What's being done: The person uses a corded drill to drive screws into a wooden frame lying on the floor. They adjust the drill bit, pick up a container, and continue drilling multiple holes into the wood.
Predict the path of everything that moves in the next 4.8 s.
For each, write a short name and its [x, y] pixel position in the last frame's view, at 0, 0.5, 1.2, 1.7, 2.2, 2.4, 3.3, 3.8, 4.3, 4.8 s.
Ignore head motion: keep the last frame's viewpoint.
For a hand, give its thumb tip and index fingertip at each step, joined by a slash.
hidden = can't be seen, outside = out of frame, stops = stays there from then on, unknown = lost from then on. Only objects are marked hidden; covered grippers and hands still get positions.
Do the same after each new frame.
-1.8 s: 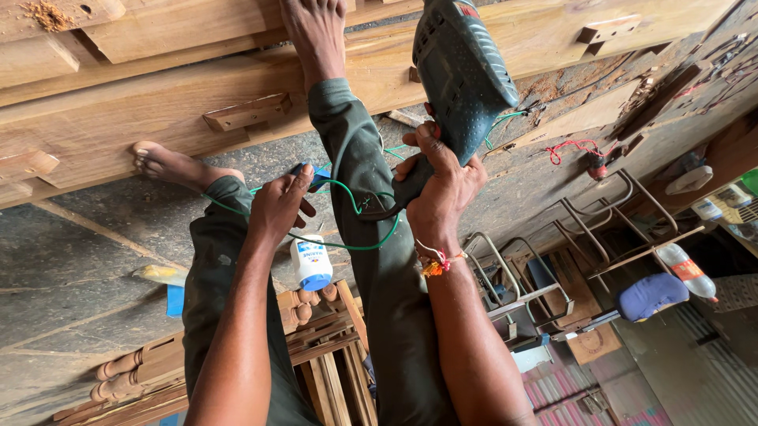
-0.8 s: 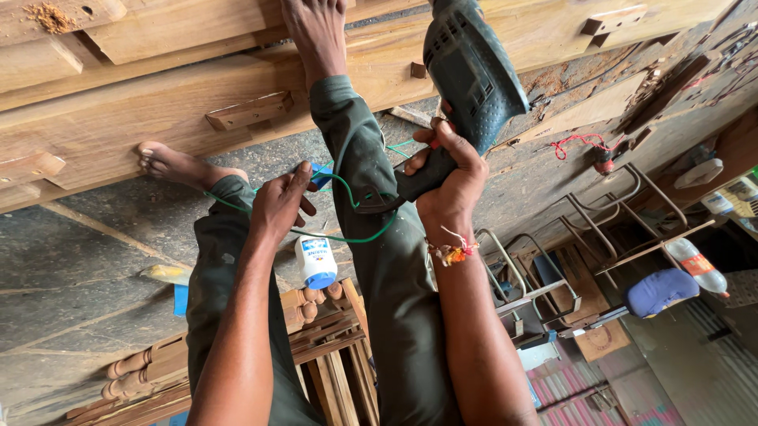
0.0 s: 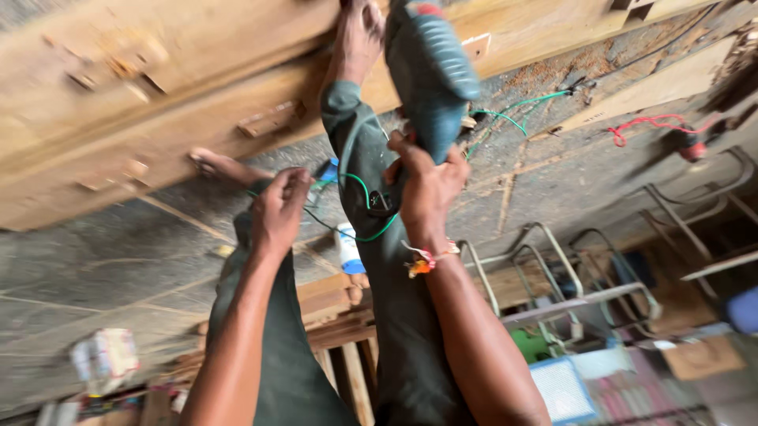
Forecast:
teal corded drill: [429, 80] [392, 72] [384, 61] [384, 61] [385, 57] [384, 56] [383, 46] [383, 41] stops
green power cord: [349, 237] [493, 115] stops
left hand: [306, 174]/[307, 170] [441, 161]/[386, 98] [418, 118]/[366, 23] [417, 117]/[366, 20] [422, 97]/outside [417, 98]/[387, 4] [414, 88]/outside [412, 81]/outside stops
right hand: [397, 138]/[405, 138] [388, 142]/[382, 142] [349, 139]/[362, 127] [349, 138]/[363, 132] [349, 126]/[361, 137] [348, 126]/[359, 140] [348, 111]/[358, 122] [349, 106]/[361, 118] [344, 102]/[359, 115] [343, 101]/[358, 117]

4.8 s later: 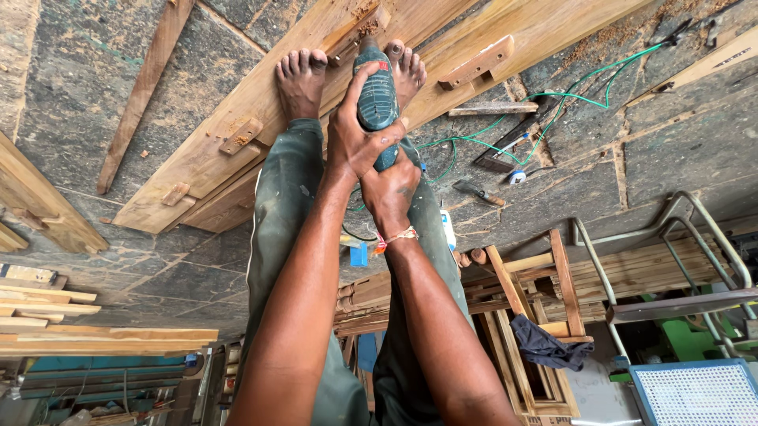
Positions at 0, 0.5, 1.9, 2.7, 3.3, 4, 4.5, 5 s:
teal corded drill: [375, 97] [377, 93] [279, 271] [273, 263] [112, 206] [119, 228] [69, 266] outside
green power cord: [557, 93] [557, 93] [557, 93] [419, 190] [277, 217] outside [59, 273] hidden
left hand: [399, 124]/[377, 64] [402, 118]/[376, 61] [272, 256]/[282, 223] [255, 265]/[255, 224] [76, 195]/[101, 155] [98, 222]/[117, 199] [50, 259]/[73, 233] outside
right hand: [357, 148]/[378, 152] [358, 145]/[382, 151] [321, 305]/[323, 265] [242, 256]/[230, 232] outside outside [9, 270]/[13, 249] [2, 287]/outside

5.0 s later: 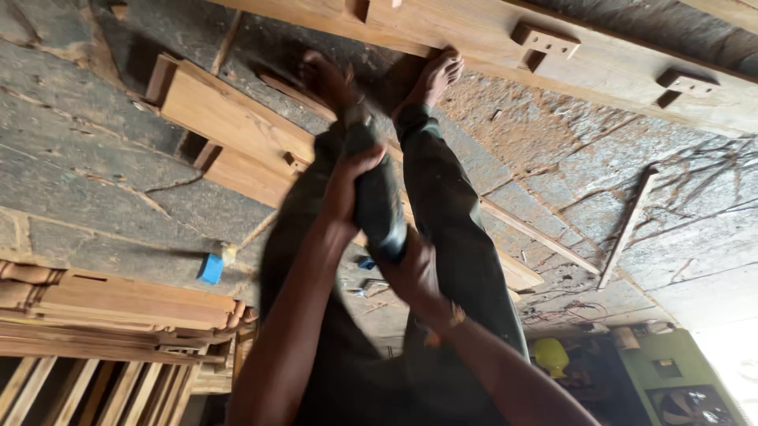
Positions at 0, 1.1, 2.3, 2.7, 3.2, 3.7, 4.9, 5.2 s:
teal corded drill: [375, 189] [384, 96] [392, 66] [389, 62] [389, 61] [391, 58] stops
left hand: [376, 154]/[383, 156] [383, 56]/[384, 62] [419, 74]/[414, 62] [416, 69]/[410, 55] [416, 64]/[411, 53] [417, 61]/[412, 52] [414, 56]/[409, 44] [415, 56]/[408, 45]
right hand: [368, 247]/[387, 225] [370, 151]/[384, 141] [379, 127]/[388, 130] [378, 126]/[388, 127] [379, 120]/[390, 122] [381, 117]/[393, 118] stops

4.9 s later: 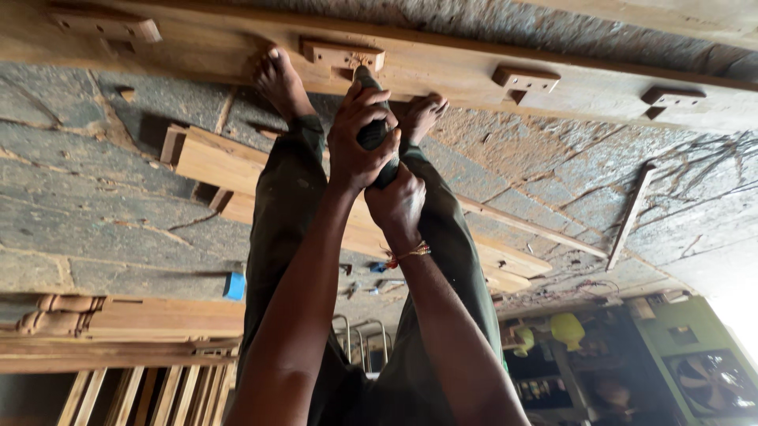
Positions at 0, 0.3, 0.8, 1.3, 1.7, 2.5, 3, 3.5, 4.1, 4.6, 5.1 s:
teal corded drill: [373, 124] [374, 126] [389, 147] [397, 140] [404, 130] [412, 129] [394, 151] [422, 158] [434, 156] [413, 106] [383, 47]
left hand: [397, 132]/[391, 122] [398, 132]/[390, 123] [413, 158]/[406, 148] [413, 164]/[406, 152] [416, 159]/[407, 141] [426, 157]/[415, 134] [419, 180]/[412, 154] [440, 185]/[447, 146] [401, 132]/[395, 113] [382, 90]/[420, 96] [351, 65]/[385, 64]
right hand: [373, 176]/[384, 175] [376, 176]/[385, 176] [388, 197]/[397, 195] [391, 197]/[403, 200] [407, 201]/[417, 211] [418, 200]/[425, 197] [376, 204]/[391, 192] [389, 200]/[402, 196] [410, 195]/[420, 187] [399, 163]/[414, 152] [372, 123]/[388, 106]

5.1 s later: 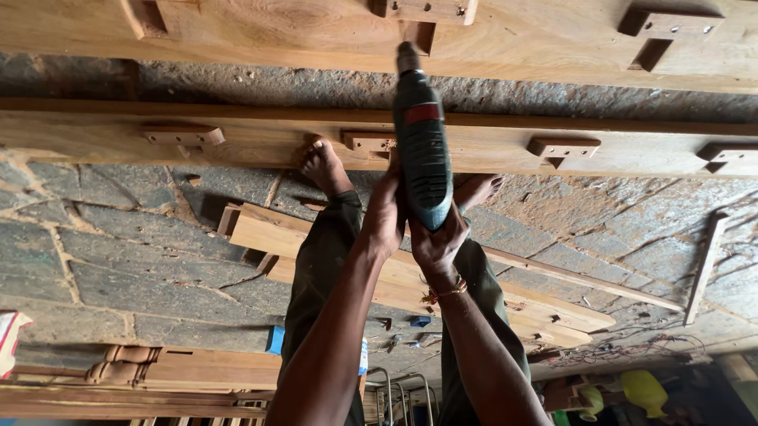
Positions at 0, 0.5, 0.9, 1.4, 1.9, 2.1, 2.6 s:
teal corded drill: [423, 144] [443, 145] [407, 168] [432, 216] [424, 267] [394, 280] [476, 337]
green power cord: hidden hidden hidden [461, 227] [471, 317] [443, 313] [443, 313]
left hand: [395, 165]/[425, 157] [412, 168]/[432, 156] [386, 169]/[418, 162] [434, 253]/[428, 201] [440, 287]/[415, 252] [410, 303]/[385, 267] [470, 362]/[472, 321]
right hand: [414, 210]/[429, 193] [415, 206]/[429, 198] [404, 223]/[424, 207] [486, 213]/[497, 181] [459, 335]/[465, 320] [421, 356]/[439, 335] [455, 353]/[449, 347]

